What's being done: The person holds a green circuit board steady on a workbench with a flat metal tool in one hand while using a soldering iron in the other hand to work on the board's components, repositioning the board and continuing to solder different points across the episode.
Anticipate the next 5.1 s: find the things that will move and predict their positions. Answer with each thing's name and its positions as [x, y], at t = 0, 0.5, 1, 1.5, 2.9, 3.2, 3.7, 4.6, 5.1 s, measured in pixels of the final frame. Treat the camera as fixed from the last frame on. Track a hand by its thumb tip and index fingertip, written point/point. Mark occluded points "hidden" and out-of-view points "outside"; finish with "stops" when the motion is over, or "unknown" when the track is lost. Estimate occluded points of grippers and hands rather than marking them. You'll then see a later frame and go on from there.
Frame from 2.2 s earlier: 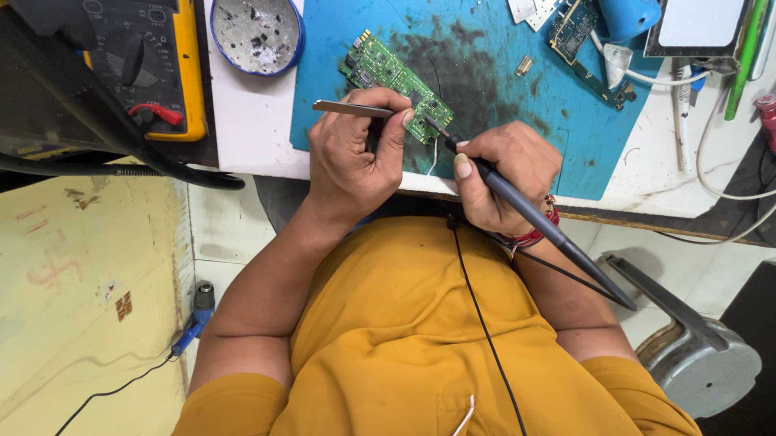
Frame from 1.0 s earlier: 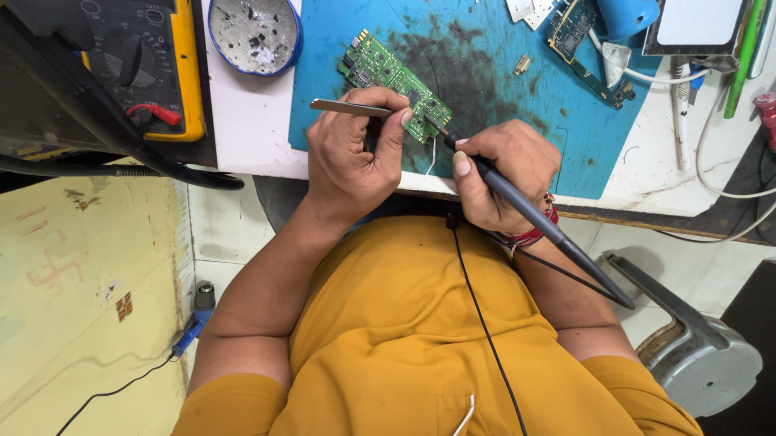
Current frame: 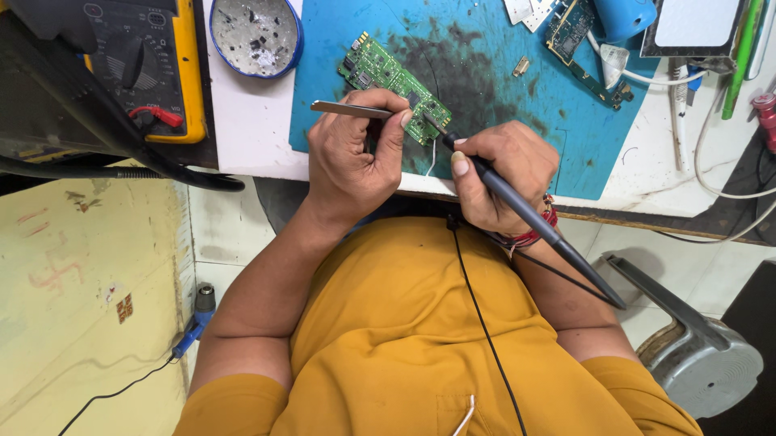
green circuit board: [394, 85] [393, 85] [392, 85] [408, 119] [410, 107] stops
flat metal tweezers: [355, 110] [355, 111] [352, 113] [346, 130] [343, 118] [358, 119] stops
dark blue-grey soldering iron: [506, 194] [503, 195] [484, 176] [456, 158] [511, 192] [502, 189] [500, 188] [497, 186] [490, 186]
right hand: [458, 152]/[466, 147] [456, 151]/[465, 146] [443, 138]/[452, 116] [437, 138]/[433, 99] [464, 151]/[471, 140] [456, 150]/[465, 142] [452, 148]/[462, 140] [451, 148]/[461, 140] [445, 147]/[455, 139]

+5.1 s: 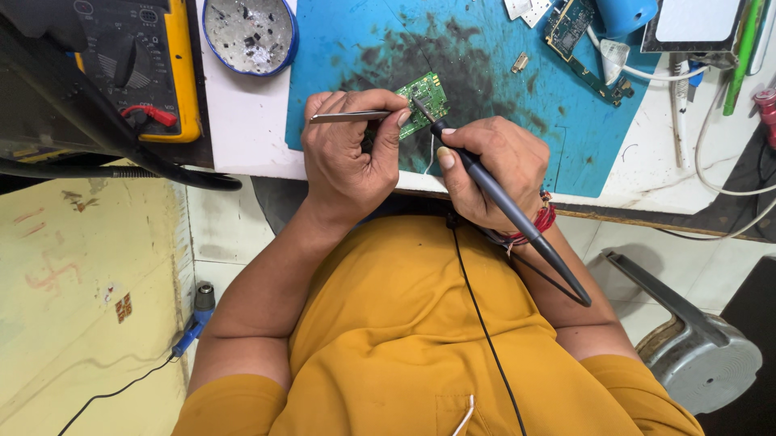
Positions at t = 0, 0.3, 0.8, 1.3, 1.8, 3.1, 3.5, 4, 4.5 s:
dark blue-grey soldering iron: [489, 184] [496, 183] [504, 181] [503, 178] [502, 177] [485, 187] stops

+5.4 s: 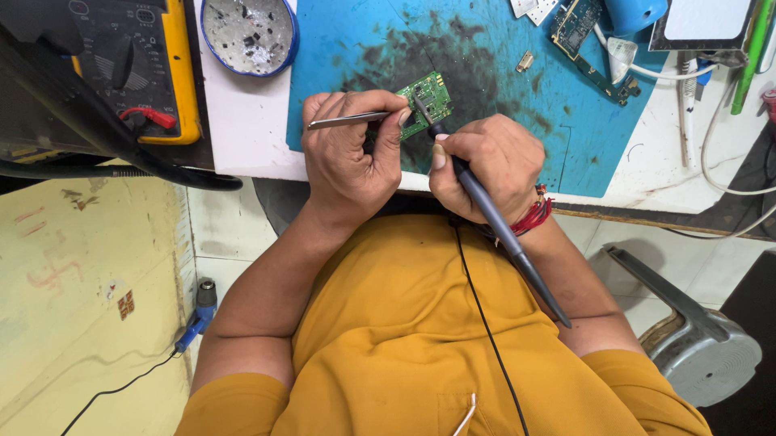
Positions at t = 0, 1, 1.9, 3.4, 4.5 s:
dark blue-grey soldering iron: [478, 194] [493, 186] [494, 182] [490, 184] [531, 173]
right hand: [441, 143]/[451, 142] [450, 134]/[461, 136] [453, 131]/[465, 134] [448, 133]/[463, 135] [486, 118]/[498, 115]

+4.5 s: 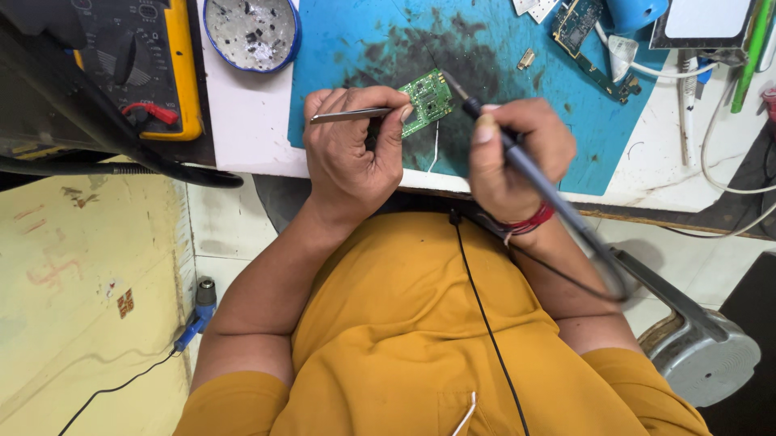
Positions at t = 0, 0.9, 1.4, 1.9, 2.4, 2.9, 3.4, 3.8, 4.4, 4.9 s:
dark blue-grey soldering iron: [531, 171] [588, 132] [540, 159] [550, 140] [517, 173] [508, 171] stops
right hand: [487, 116]/[499, 113] [552, 80]/[553, 81] [519, 100]/[528, 108] [517, 98]/[538, 77] [470, 124]/[477, 124] [465, 123]/[471, 122] stops

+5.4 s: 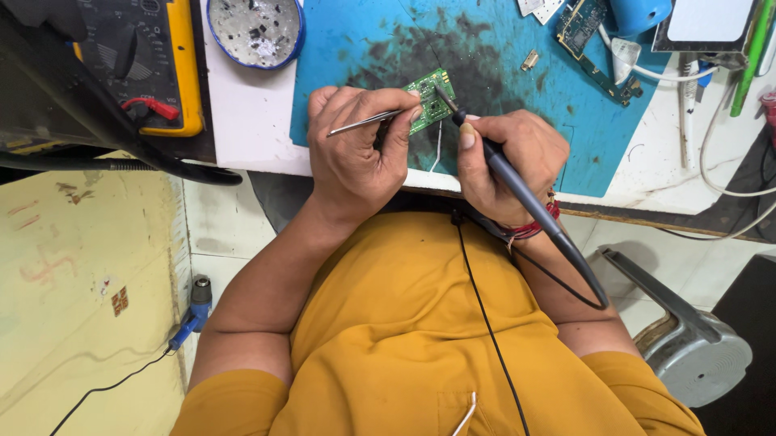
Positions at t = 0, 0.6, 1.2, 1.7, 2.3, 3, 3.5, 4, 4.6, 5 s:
dark blue-grey soldering iron: [508, 173] [502, 170] [500, 171] [508, 171] [508, 174] [503, 171] [503, 170] [530, 177] [521, 175] [516, 174]
right hand: [467, 124]/[475, 123] [461, 124]/[471, 120] [454, 126]/[466, 120] [463, 124]/[475, 119] [464, 128]/[473, 126] [458, 126]/[470, 125] [460, 125]/[470, 125] [463, 137]/[482, 126] [452, 133]/[473, 125] [452, 132]/[472, 126]

